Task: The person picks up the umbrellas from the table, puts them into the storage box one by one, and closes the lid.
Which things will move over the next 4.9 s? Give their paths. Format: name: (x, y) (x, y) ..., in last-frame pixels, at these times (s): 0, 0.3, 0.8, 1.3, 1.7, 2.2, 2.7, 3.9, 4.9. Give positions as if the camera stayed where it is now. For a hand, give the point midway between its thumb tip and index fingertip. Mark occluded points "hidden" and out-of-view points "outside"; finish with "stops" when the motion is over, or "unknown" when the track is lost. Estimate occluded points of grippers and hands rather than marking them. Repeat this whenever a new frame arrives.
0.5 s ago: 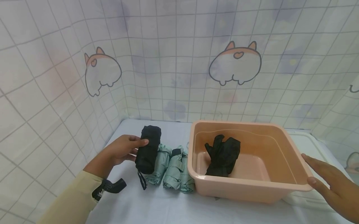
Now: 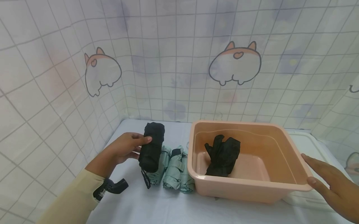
black folded umbrella: (151, 147) (155, 145) (162, 143) (168, 142) (172, 142) (178, 141) (183, 142) (205, 161) (205, 161)
left hand: (150, 137) (153, 136) (160, 133) (165, 132) (170, 131) (175, 131) (180, 131) (187, 134) (167, 141)

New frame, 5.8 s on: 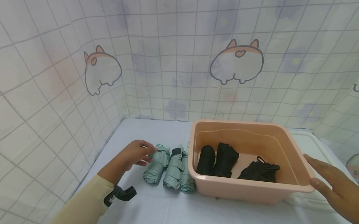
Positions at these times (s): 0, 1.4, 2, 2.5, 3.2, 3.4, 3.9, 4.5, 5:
mint green folded umbrella: (156, 165) (156, 165) (157, 164) (158, 164) (159, 165) (158, 165) (158, 157) (161, 151) (163, 147)
left hand: (156, 148) (153, 156) (154, 157) (156, 157) (155, 158) (155, 157) (154, 151) (156, 144) (157, 140)

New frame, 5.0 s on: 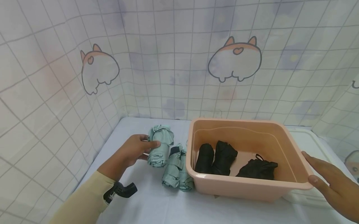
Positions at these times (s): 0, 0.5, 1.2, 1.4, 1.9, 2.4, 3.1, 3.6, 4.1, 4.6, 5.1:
mint green folded umbrella: (160, 146) (165, 143) (173, 140) (176, 139) (181, 139) (190, 138) (200, 138) (208, 139) (213, 140) (217, 141) (239, 161)
left hand: (155, 139) (160, 135) (168, 132) (171, 132) (176, 131) (184, 130) (193, 129) (201, 130) (207, 131) (212, 134) (213, 134)

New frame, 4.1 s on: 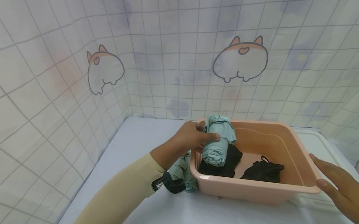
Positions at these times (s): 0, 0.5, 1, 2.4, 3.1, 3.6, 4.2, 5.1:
mint green folded umbrella: (218, 141) (222, 142) (244, 162) stops
mint green folded umbrella with black band: (178, 169) (178, 169) (178, 169) (178, 169) (178, 169) (177, 167) (174, 164) (167, 163)
left hand: (212, 132) (217, 135) (217, 135) (175, 141) (175, 156) (178, 160) (172, 159) (166, 159)

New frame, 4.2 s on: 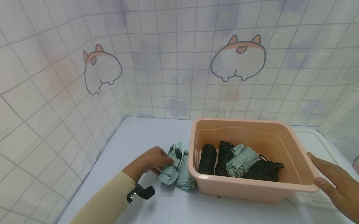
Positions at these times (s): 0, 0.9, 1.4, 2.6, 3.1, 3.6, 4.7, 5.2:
mint green folded umbrella with black band: (172, 164) (165, 164) (164, 161) (168, 147) (171, 143) (176, 141) (190, 139) (195, 141)
left hand: (171, 159) (165, 159) (164, 157) (166, 139) (168, 135) (173, 131) (186, 129) (190, 131)

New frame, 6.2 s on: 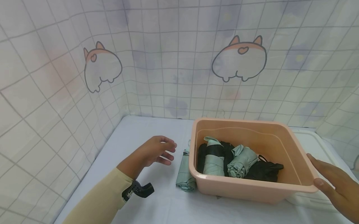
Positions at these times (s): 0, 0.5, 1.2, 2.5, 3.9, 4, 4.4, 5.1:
mint green folded umbrella: (185, 172) (185, 172) (185, 172) (185, 172) (180, 166) (179, 165) (177, 160) (174, 152)
left hand: (176, 144) (174, 151) (180, 159) (184, 162) (176, 158) (175, 157) (173, 152) (169, 144)

